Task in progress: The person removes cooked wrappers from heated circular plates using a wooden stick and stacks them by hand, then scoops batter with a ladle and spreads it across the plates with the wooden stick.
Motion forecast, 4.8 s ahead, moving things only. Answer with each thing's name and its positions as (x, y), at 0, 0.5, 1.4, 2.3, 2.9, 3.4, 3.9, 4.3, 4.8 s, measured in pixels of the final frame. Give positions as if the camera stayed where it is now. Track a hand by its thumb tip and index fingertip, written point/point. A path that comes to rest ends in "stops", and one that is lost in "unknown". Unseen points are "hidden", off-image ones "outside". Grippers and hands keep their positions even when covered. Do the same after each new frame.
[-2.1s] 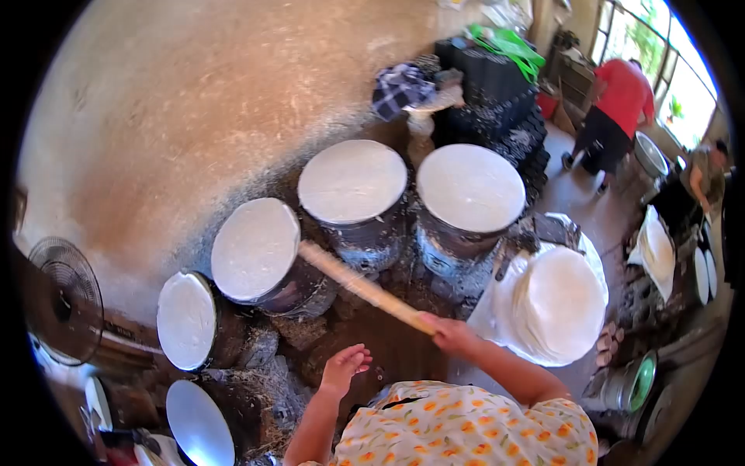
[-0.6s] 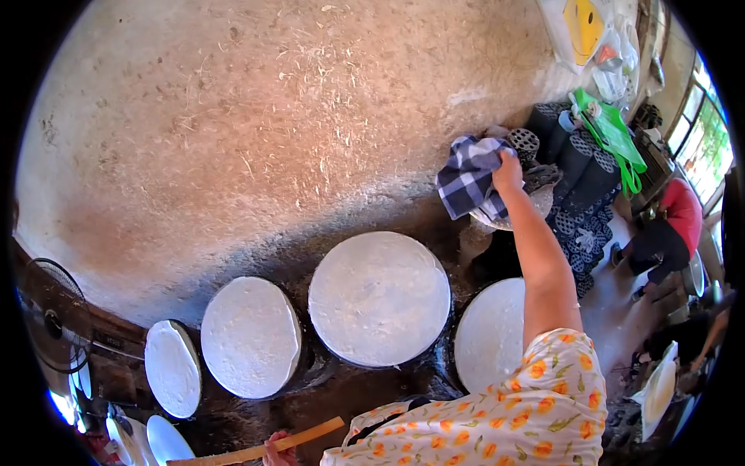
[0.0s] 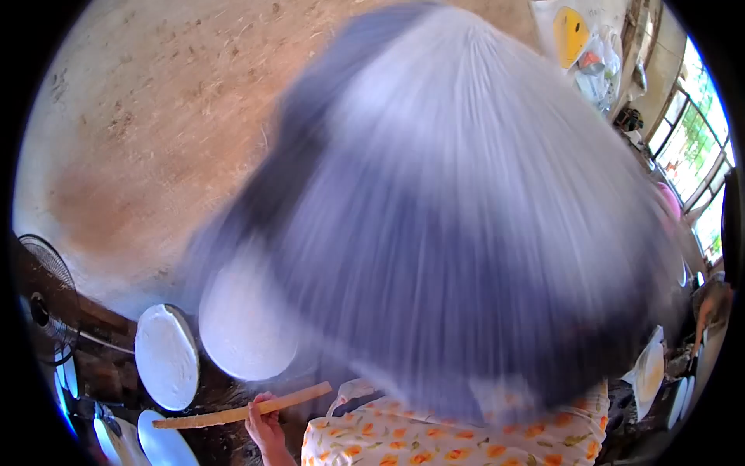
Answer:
long flat wooden stick: (244, 412) (245, 422) (246, 438) (286, 423) (273, 436) (259, 434) (205, 443) (221, 363) (238, 384)
blue and white checkered cloth: (448, 221) outside (340, 456) (494, 125) (470, 156) stops
left hand: (248, 404)/(260, 397) (235, 423)/(246, 415) (251, 438)/(262, 429) (279, 419)/(285, 413) (280, 424)/(289, 416) (271, 421)/(280, 412) (237, 446)/(243, 430) (223, 441)/(225, 431) (193, 384)/(184, 380)
right hand: (495, 221)/(480, 175) outside outside (521, 110)/(517, 104) (492, 159)/(485, 136) (394, 248)/(378, 245) (279, 451)/(249, 436) (280, 394)/(254, 376) (306, 391)/(279, 385)

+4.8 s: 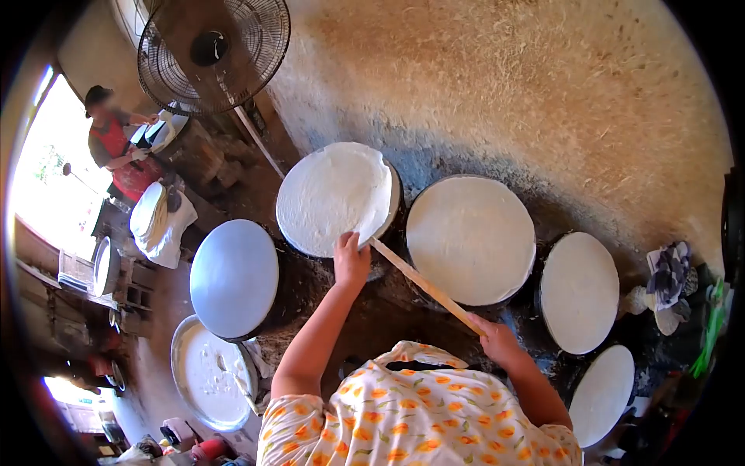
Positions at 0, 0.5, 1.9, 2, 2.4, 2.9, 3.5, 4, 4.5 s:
long flat wooden stick: (421, 283) (426, 281) outside outside outside outside (477, 344) (252, 301) (228, 292)
thin round white wrapper: (334, 199) (327, 197) outside outside outside outside hidden hidden hidden
metal ladle with wooden handle: (240, 384) (240, 384) (240, 384) (240, 384) (240, 384) (240, 384) (240, 384) (223, 370) (165, 384)
left hand: (365, 247)/(356, 235) (373, 209)/(369, 204) outside outside outside outside (254, 416)/(256, 414) (221, 362)/(221, 364) (170, 392)/(173, 385)
right hand: (483, 337)/(469, 316) (490, 335)/(477, 320) outside outside outside outside (442, 417)/(453, 403) (290, 382)/(282, 371) (278, 344)/(270, 338)

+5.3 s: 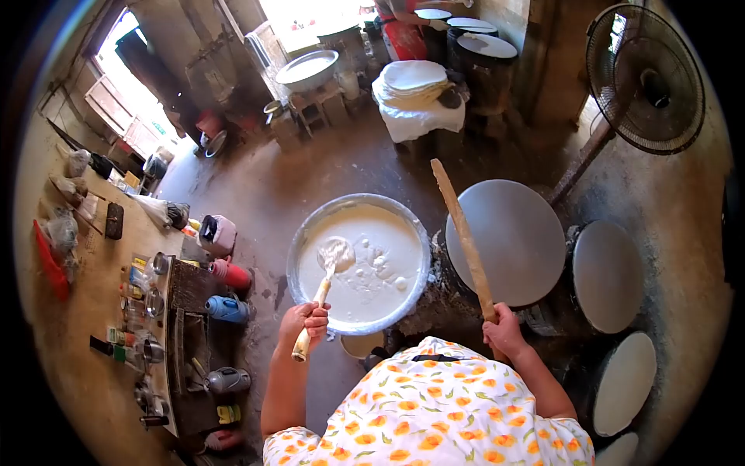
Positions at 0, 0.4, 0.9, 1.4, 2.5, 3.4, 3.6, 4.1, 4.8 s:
long flat wooden stick: (470, 250) (459, 246) (553, 290) (551, 298) (532, 248) (506, 248) (520, 222) (493, 239) (505, 241)
metal ladle with wooden handle: (320, 296) (379, 251) (532, 260) (533, 218) (445, 214) (433, 211) (432, 211) (424, 219) (435, 247)
left hand: (311, 303)/(325, 304) (376, 273)/(383, 272) (521, 276)/(517, 283) (507, 233)/(517, 212) (436, 240)/(441, 228) (426, 235)/(431, 225) (427, 236)/(432, 227) (421, 244)/(425, 240) (433, 268)/(435, 273)
right hand: (485, 324)/(486, 312) (502, 325)/(496, 303) (536, 369)/(548, 343) (531, 379)/(541, 358) (516, 304)/(524, 280) (520, 308)/(520, 283) (526, 284)/(526, 259) (531, 290)/(520, 267) (547, 289)/(535, 266)

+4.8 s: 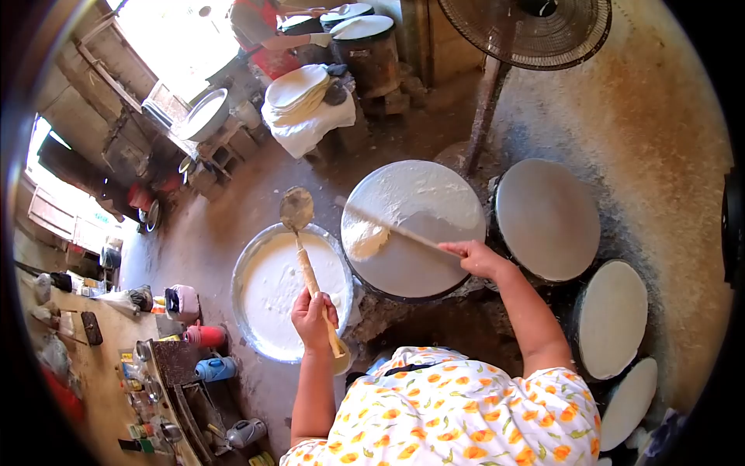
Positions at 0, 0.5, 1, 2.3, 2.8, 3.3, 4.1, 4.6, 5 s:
long flat wooden stick: (402, 232) (426, 272) (446, 298) (424, 310) (446, 297) (478, 238) (466, 250) (444, 234) (457, 264)
metal ladle with wooden handle: (310, 275) (279, 296) (294, 297) (305, 301) (312, 291) (297, 304) (320, 298) (330, 297) (344, 286)
left hand: (319, 294)/(323, 297) (279, 322)/(290, 301) (296, 323)/(303, 309) (302, 324)/(312, 317) (310, 319)/(319, 309) (298, 333)/(306, 320) (312, 330)/(325, 320) (322, 322)/(332, 316) (343, 296)/(345, 308)
right hand: (468, 264)/(445, 245) (502, 288)/(474, 278) (503, 338)/(491, 321) (442, 373)/(433, 356) (473, 356)/(463, 340) (490, 306)/(489, 280) (475, 317)/(474, 290) (464, 292)/(457, 267) (471, 329)/(464, 305)

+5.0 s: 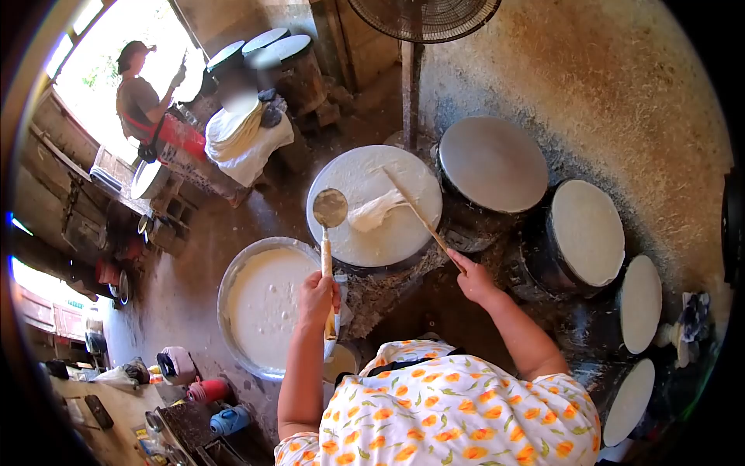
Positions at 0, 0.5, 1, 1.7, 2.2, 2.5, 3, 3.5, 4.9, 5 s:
long flat wooden stick: (424, 220) (342, 240) (387, 258) (414, 262) (407, 258) (392, 257) (363, 278) (395, 235) (549, 198) (546, 196)
metal ladle with wooden handle: (327, 266) (300, 305) (268, 325) (298, 337) (241, 346) (176, 362) (253, 379) (323, 262) (511, 91) (506, 103)
left hand: (329, 276)/(335, 286) (300, 328)/(315, 320) (267, 350)/(281, 338) (295, 328)/(295, 332) (237, 361)/(250, 353) (182, 397)/(192, 377) (256, 385)/(259, 387) (332, 287)/(334, 300) (509, 110)/(508, 101) (503, 120)/(503, 113)
right hand: (458, 276)/(443, 255) (428, 302)/(403, 277) (442, 307)/(424, 287) (451, 337)/(442, 312) (456, 320)/(444, 299) (448, 313)/(433, 293) (428, 325)/(410, 308) (462, 297)/(448, 278) (552, 267)/(557, 244) (549, 258)/(554, 236)

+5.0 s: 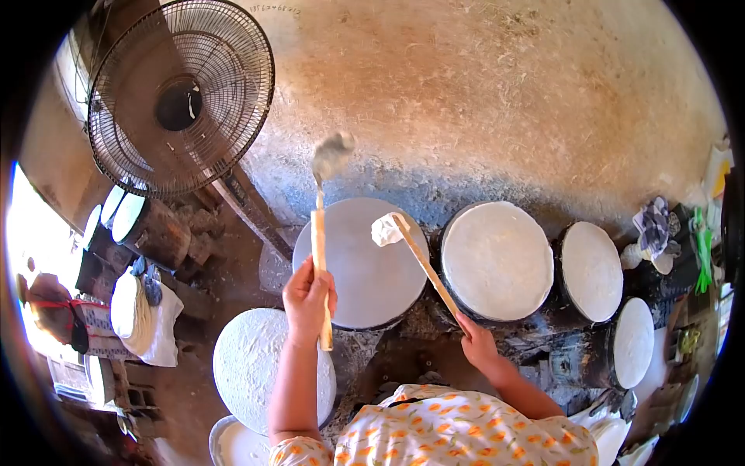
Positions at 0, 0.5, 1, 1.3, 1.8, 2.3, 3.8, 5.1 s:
long flat wooden stick: (431, 274) (403, 246) (342, 280) (380, 246) (366, 241) (358, 280) (384, 294) (372, 334)
metal ladle with wooden handle: (319, 241) (313, 291) (293, 301) (283, 305) (269, 310) (278, 313) (309, 348) (286, 405)
left hand: (325, 273)/(323, 255) (319, 319)/(319, 304) (301, 328)/(298, 312) (284, 333)/(290, 318) (277, 338)/(282, 325) (289, 342)/(294, 329) (327, 376)/(328, 360) (295, 430)/(301, 418)
right hand: (466, 336)/(460, 314) (434, 301)/(427, 277) (383, 307)/(362, 290) (414, 286)/(403, 264) (404, 277)/(387, 259) (419, 299)/(395, 286) (451, 277)/(425, 279) (417, 373)/(400, 361)

